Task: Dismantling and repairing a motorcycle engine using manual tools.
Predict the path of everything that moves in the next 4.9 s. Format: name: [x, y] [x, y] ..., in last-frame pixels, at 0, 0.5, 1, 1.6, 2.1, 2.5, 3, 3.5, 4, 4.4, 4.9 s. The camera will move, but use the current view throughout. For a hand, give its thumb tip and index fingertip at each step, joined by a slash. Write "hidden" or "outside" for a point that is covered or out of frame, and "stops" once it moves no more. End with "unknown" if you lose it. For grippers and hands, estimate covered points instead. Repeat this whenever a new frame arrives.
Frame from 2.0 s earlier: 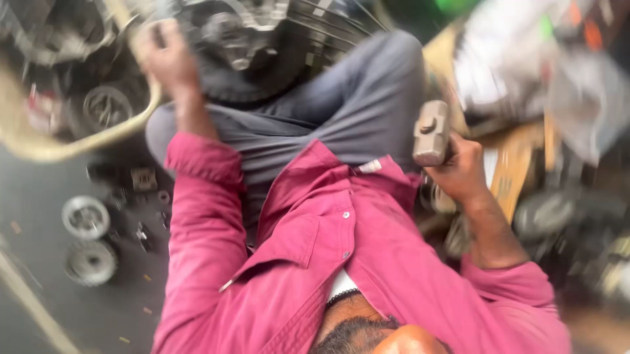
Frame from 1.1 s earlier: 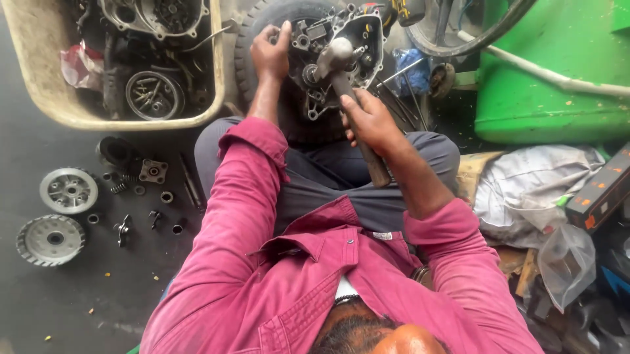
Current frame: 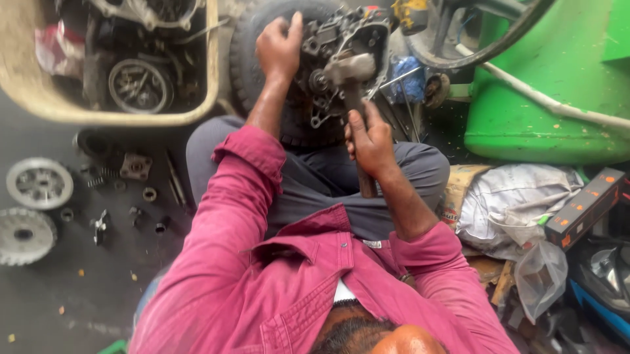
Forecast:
short sledge hammer with wooden handle: [352, 94] [348, 97] [343, 97] [344, 101] [354, 103] [352, 105] [357, 104] [342, 106] [352, 99] [344, 101] [369, 92]
right hand: [351, 113]/[350, 100] [349, 113]/[350, 101] [342, 117]/[343, 104] [343, 120]/[343, 107] [351, 119]/[350, 105] [348, 121]/[348, 106] [350, 122]/[354, 103] [348, 116]/[352, 99] [351, 118]/[355, 102] [346, 119]/[349, 101] [372, 107]/[375, 92]

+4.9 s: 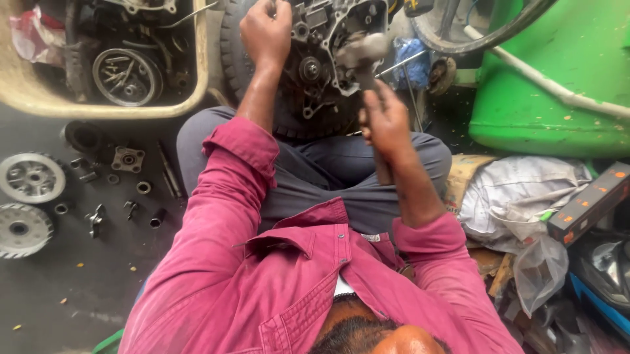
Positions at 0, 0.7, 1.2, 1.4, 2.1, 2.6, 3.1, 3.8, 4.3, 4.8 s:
short sledge hammer with wooden handle: [365, 78] [417, 79] [405, 70] hidden hidden hidden hidden hidden hidden hidden
motorcycle engine crankcase with protruding shafts: [337, 49] [326, 49] [326, 46] [328, 42] [329, 34] [328, 37] [329, 35] [325, 37] [325, 41] [324, 42]
left hand: outside/[275, 13] outside/[262, 17] [266, 1]/[263, 18] outside/[263, 15] outside/[265, 4] outside/[268, 4] outside/[265, 5] outside/[263, 3] outside/[270, 8] outside/[268, 3]
right hand: [368, 94]/[371, 78] [417, 94]/[431, 85] [410, 74]/[424, 67] [396, 22]/[394, 22] [356, 12]/[365, 0] outside/[364, 2] outside outside outside outside

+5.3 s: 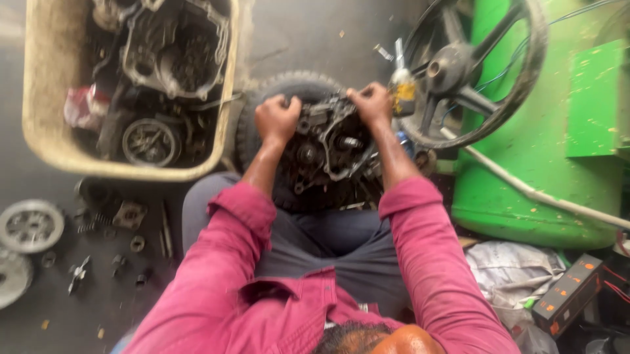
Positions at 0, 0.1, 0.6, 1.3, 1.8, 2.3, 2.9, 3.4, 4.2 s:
motorcycle engine crankcase with protruding shafts: [330, 139] [332, 143] [335, 130] [331, 125] [334, 129] [335, 129] [335, 130] [336, 132] [307, 134]
left hand: [294, 96]/[287, 108] [293, 102]/[288, 116] [297, 90]/[289, 102] [314, 145]/[291, 137] [321, 137]/[289, 141] [323, 140]/[289, 145] [320, 142]/[293, 145] [311, 138]/[296, 149] [277, 142]/[274, 158]
right hand: [348, 91]/[360, 96] [351, 89]/[362, 95] [373, 89]/[368, 96] [376, 87]/[368, 104] [381, 90]/[379, 114] [381, 92]/[380, 104] [381, 94]/[379, 109] [380, 103]/[377, 108] [388, 180]/[398, 172]

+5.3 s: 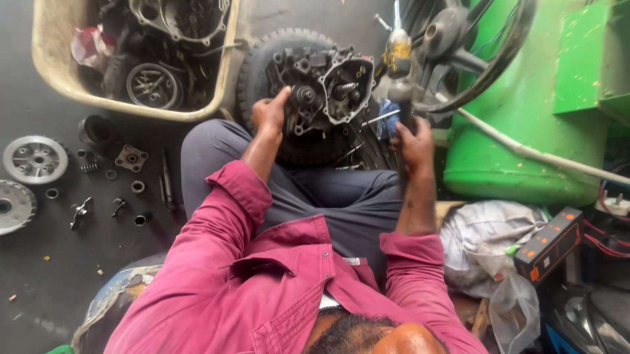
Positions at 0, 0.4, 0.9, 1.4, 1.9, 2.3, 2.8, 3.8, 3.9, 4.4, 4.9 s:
short sledge hammer with wooden handle: [405, 111] [336, 104] [340, 104] [343, 107] [350, 104] [352, 100] [359, 100] [341, 94] [350, 94] [364, 100] [371, 98]
left hand: [289, 89]/[279, 103] [292, 87]/[288, 106] [294, 84]/[292, 105] [297, 90]/[290, 108] [295, 87]/[294, 107] [295, 87]/[291, 107] [294, 90]/[288, 109] [292, 87]/[290, 108] [293, 88]/[289, 106] [297, 90]/[294, 109] [297, 90]/[293, 109]
right hand: [395, 126]/[405, 121] [336, 115]/[337, 108] [343, 115]/[344, 105] [339, 116]/[340, 107] [346, 115]/[352, 101] [347, 112]/[355, 99] [354, 110]/[359, 97] [341, 108]/[346, 96] [347, 106]/[353, 91] [359, 112]/[366, 94] [366, 109]/[371, 92]

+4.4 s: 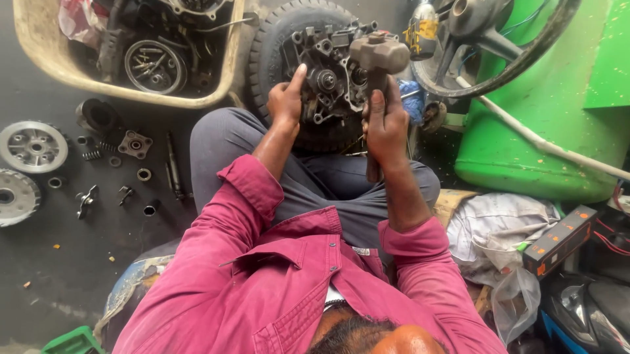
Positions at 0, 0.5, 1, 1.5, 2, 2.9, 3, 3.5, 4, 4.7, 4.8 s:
short sledge hammer with wooden handle: [377, 81] [385, 78] [388, 80] [378, 84] [368, 89] [352, 98] [353, 96] [353, 97] [351, 92] [363, 88] [381, 86]
left hand: [303, 68]/[300, 88] [303, 68]/[299, 88] [301, 68]/[298, 89] [302, 69]/[300, 93] [298, 68]/[297, 90] [298, 70]/[301, 98] [294, 68]/[302, 90] [298, 69]/[302, 97] [288, 67]/[300, 94] stops
right hand: [371, 94]/[379, 73] [379, 91]/[384, 71] [380, 95]/[380, 77] [371, 98]/[379, 79] [368, 101]/[371, 87] [351, 104]/[356, 92] [353, 105]/[355, 92] [354, 107]/[354, 94] [352, 102]/[356, 89] [362, 97]/[366, 83] [373, 97]/[379, 81]

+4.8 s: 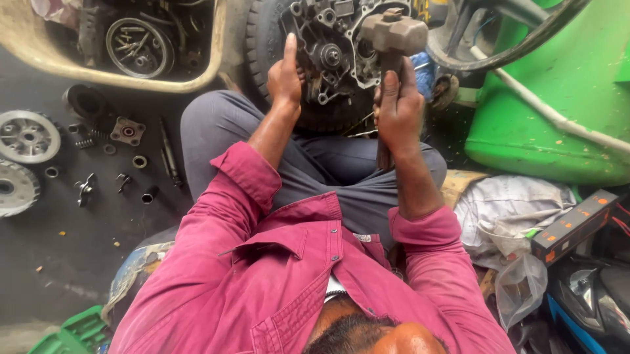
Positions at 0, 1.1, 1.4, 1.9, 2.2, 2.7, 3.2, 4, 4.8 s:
short sledge hammer with wooden handle: [391, 63] [416, 115] [416, 118] [412, 115] hidden hidden hidden hidden hidden
left hand: [289, 40]/[304, 65] [280, 44]/[293, 67] [280, 47]/[298, 65] [293, 61]/[300, 58] [293, 62]/[289, 61] [307, 62]/[289, 66] [328, 66]/[285, 67] [332, 66]/[284, 63] [334, 64]/[287, 61]
right hand: [382, 76]/[389, 57] [410, 122]/[424, 118] [411, 131]/[428, 121] [412, 124]/[425, 118] [419, 77]/[427, 76] [394, 26]/[387, 37] [382, 43]/[389, 25] [380, 51]/[388, 28] [374, 70]/[388, 52]

